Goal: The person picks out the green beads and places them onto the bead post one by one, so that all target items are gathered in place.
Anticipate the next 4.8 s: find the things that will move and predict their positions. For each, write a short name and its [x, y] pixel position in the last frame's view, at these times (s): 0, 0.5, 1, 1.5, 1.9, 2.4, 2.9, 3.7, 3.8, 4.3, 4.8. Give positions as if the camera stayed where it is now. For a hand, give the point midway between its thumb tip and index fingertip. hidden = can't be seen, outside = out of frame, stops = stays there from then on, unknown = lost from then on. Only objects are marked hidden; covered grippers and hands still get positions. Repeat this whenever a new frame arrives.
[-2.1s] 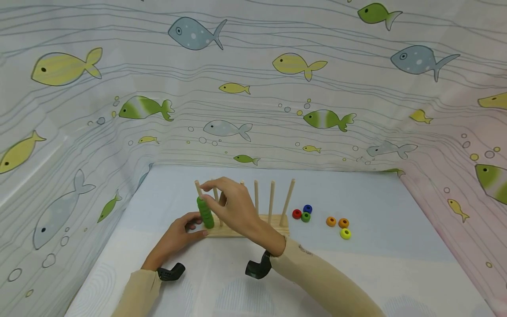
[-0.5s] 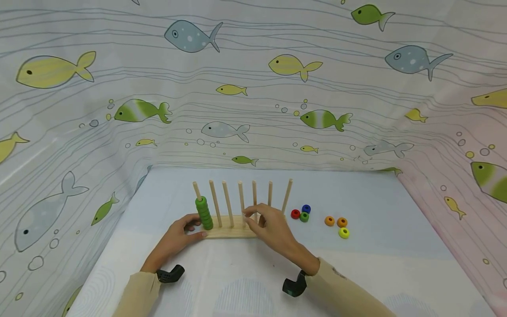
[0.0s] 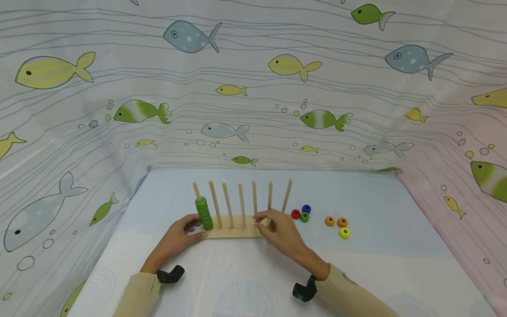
green bead: [304, 217] [304, 217] [304, 217] [304, 217] [304, 217] [304, 217] [304, 217] [304, 218] [304, 218] [303, 222] [298, 225]
right hand: [250, 223] [267, 227] [281, 227] [292, 226] [297, 223] [299, 220] [299, 219] [299, 220] [299, 220] [297, 223] [293, 227]

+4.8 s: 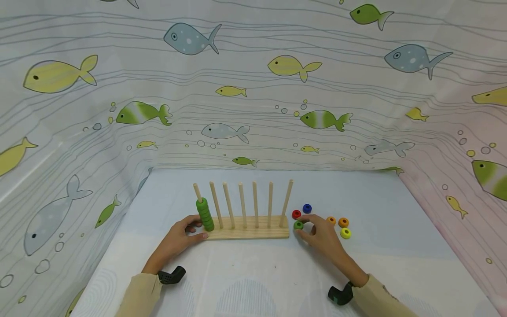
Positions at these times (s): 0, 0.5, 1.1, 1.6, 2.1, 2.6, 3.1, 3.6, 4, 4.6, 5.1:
green bead: [299, 225] [294, 227] [287, 232] [279, 234] [270, 235] [261, 233] [253, 234] [244, 231] [235, 229] [224, 227] [216, 221]
right hand: [293, 227] [289, 230] [280, 235] [274, 237] [264, 237] [254, 236] [247, 235] [237, 234] [228, 231] [217, 230] [208, 223]

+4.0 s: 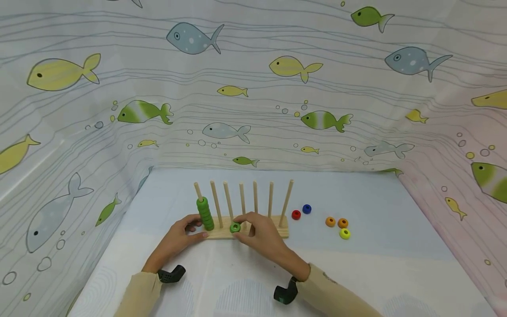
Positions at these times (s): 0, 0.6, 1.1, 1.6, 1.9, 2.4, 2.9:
green bead: [235, 228] [224, 226] [216, 220] [210, 211] [207, 205] [201, 195] [197, 183]
right hand: [228, 230] [217, 228] [209, 222] [203, 213] [200, 207] [195, 196] [191, 186]

